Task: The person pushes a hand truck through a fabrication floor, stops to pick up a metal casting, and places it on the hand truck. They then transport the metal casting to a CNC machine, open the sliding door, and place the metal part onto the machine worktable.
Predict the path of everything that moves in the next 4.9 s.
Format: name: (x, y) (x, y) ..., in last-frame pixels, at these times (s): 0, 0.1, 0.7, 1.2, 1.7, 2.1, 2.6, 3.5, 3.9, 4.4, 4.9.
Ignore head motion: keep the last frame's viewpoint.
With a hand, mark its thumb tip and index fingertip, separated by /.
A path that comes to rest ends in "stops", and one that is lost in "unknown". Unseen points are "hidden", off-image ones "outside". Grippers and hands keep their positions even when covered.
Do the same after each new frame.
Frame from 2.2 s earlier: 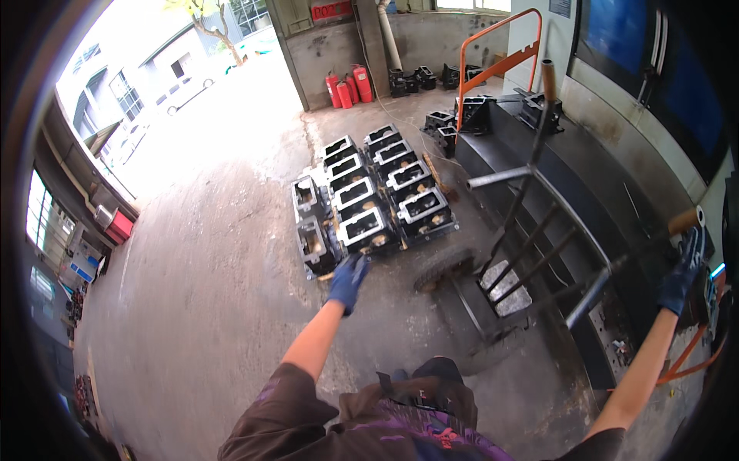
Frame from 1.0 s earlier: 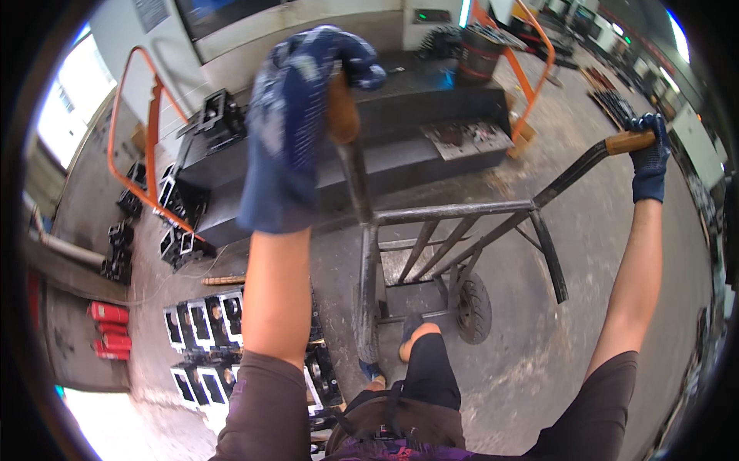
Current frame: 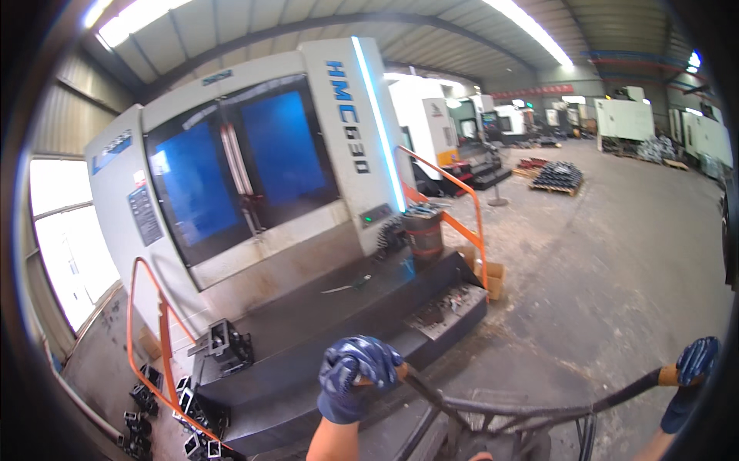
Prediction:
black two-wheeled hand truck with orange grips: (502, 429) (497, 407) (528, 289) (546, 235) (562, 206) (586, 188) (613, 177) (656, 169) (669, 168) (679, 164) (686, 160)
left hand: (345, 364)/(368, 380) (344, 351)/(363, 370) (420, 278)/(418, 283) (491, 233)/(490, 229) (524, 208)/(526, 205) (547, 190)/(551, 185) (580, 179)/(584, 178) (633, 169)/(635, 168) (648, 168)/(651, 167) (666, 164)/(668, 163) (674, 160)/(675, 159)

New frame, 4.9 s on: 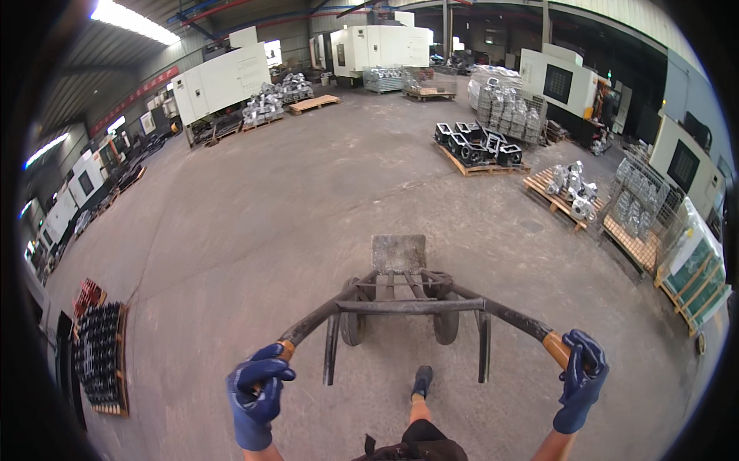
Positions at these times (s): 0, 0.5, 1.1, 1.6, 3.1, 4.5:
black two-wheeled hand truck with orange grips: (401, 294) (400, 140) (391, 96) (388, 81) (383, 67) (362, 61)
left hand: (274, 371)/(282, 367) (333, 176)/(340, 167) (348, 111)/(349, 107) (364, 89)/(365, 86) (374, 71)/(374, 69) (357, 64)/(358, 63)
right hand: (576, 345)/(573, 337) (505, 169)/(503, 165) (449, 109)/(448, 107) (436, 88)/(436, 87) (412, 68)/(412, 68) (380, 60)/(380, 60)

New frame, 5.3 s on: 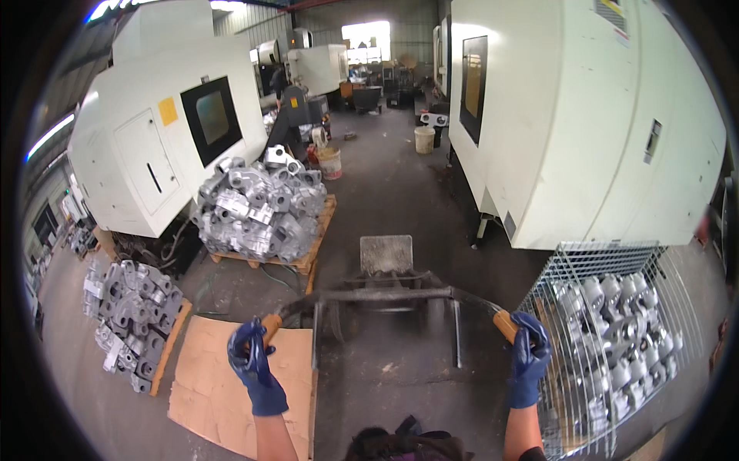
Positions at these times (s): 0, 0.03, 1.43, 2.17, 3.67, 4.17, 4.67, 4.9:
black two-wheeled hand truck with orange grips: (387, 289) (387, 276) (388, 123) (389, 98) (394, 101) (400, 107) stops
left hand: (254, 329)/(250, 322) (259, 310)/(255, 302) (361, 101)/(360, 99) (365, 77)/(364, 76) (392, 67)/(392, 68) (371, 103)/(371, 104) (404, 102)/(403, 101) (427, 99)/(428, 100)
right hand: (523, 325)/(519, 316) (517, 307)/(514, 298) (428, 96)/(428, 96) (413, 79)/(413, 78) (423, 96)/(426, 96) (366, 135)/(365, 135) (382, 121)/(381, 121) (388, 119)/(387, 119)

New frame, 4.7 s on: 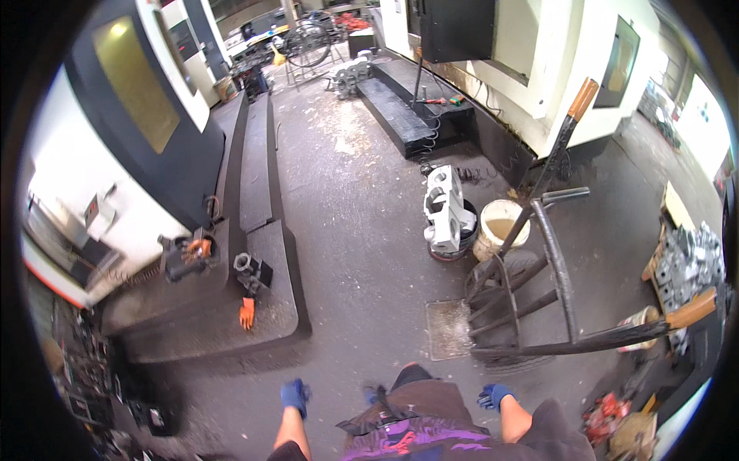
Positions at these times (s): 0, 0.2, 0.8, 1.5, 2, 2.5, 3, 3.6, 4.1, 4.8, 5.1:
silver metal casting with two large bores: (446, 207) (446, 207) (446, 207) (447, 206) (443, 212) (446, 210) (419, 229) (370, 313) (416, 329) (444, 328) (440, 326)
left hand: (300, 382)/(301, 386) (282, 272)/(288, 271) (383, 196)/(380, 207) (445, 172)/(442, 174) (451, 187)/(445, 192) (442, 183)/(444, 187) (429, 199)/(441, 203) (411, 310)/(419, 323) (440, 360)/(434, 374) (451, 365)/(446, 375) (453, 332)/(455, 336)
right hand: (486, 387)/(478, 395) (462, 383)/(453, 390) (460, 281)/(454, 283) (447, 265)/(440, 272) (444, 263)/(437, 263) (443, 258)/(437, 260) (392, 288)/(390, 284) (301, 319)/(314, 316) (382, 296)/(387, 299) (446, 287)/(442, 293) (439, 288)/(440, 286)

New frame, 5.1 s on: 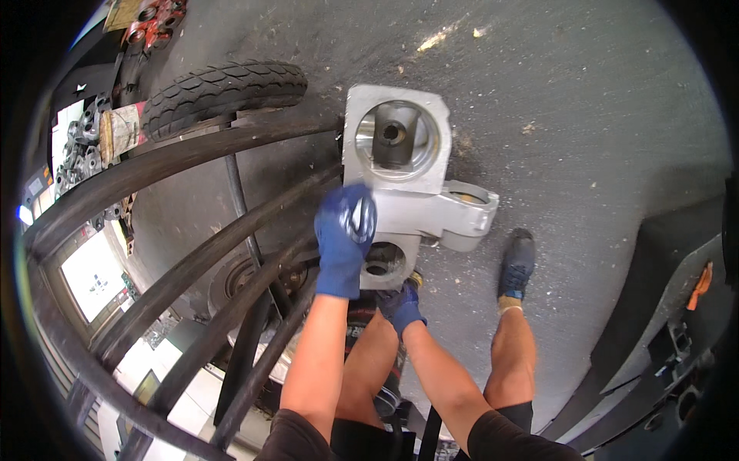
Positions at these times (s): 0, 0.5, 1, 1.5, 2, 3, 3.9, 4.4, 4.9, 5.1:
black two-wheeled hand truck with orange grips: (196, 271) (196, 271) (196, 271) (196, 271) (230, 445) (138, 424) (179, 358) (145, 296) (141, 266) (149, 259)
silver metal casting with two large bores: (402, 196) (390, 208) (390, 208) (390, 208) (390, 208) (390, 208) (390, 208) hidden hidden hidden
left hand: (367, 206)/(363, 192) (345, 407)/(379, 391) unknown
right hand: (393, 278)/(390, 275) (656, 292)/(658, 269) unknown

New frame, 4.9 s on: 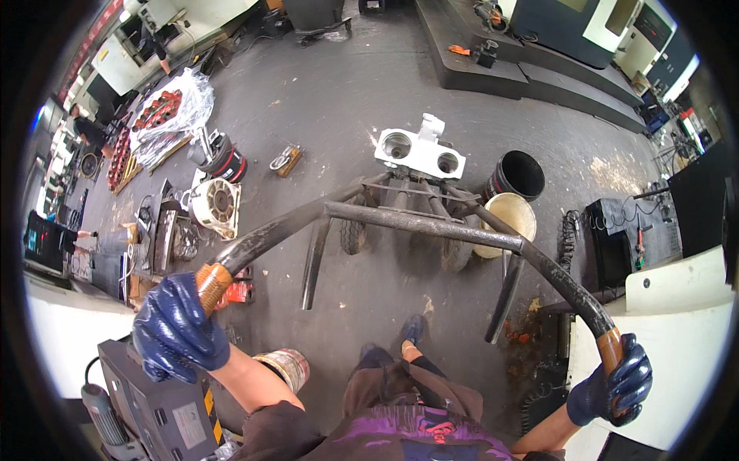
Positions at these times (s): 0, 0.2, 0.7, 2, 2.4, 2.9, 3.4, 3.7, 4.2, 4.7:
black two-wheeled hand truck with orange grips: (413, 210) (411, 227) (417, 283) (469, 412) (460, 458) outside outside outside outside outside
silver metal casting with two large bores: (421, 152) (395, 199) (364, 404) outside outside outside outside outside hidden hidden
left hand: (158, 322)/(183, 335) (187, 412)/(216, 413) outside outside outside outside outside outside unknown
right hand: (629, 361)/(615, 379) (626, 379)/(609, 396) (626, 405)/(620, 423) outside/(585, 456) outside outside outside outside outside unknown

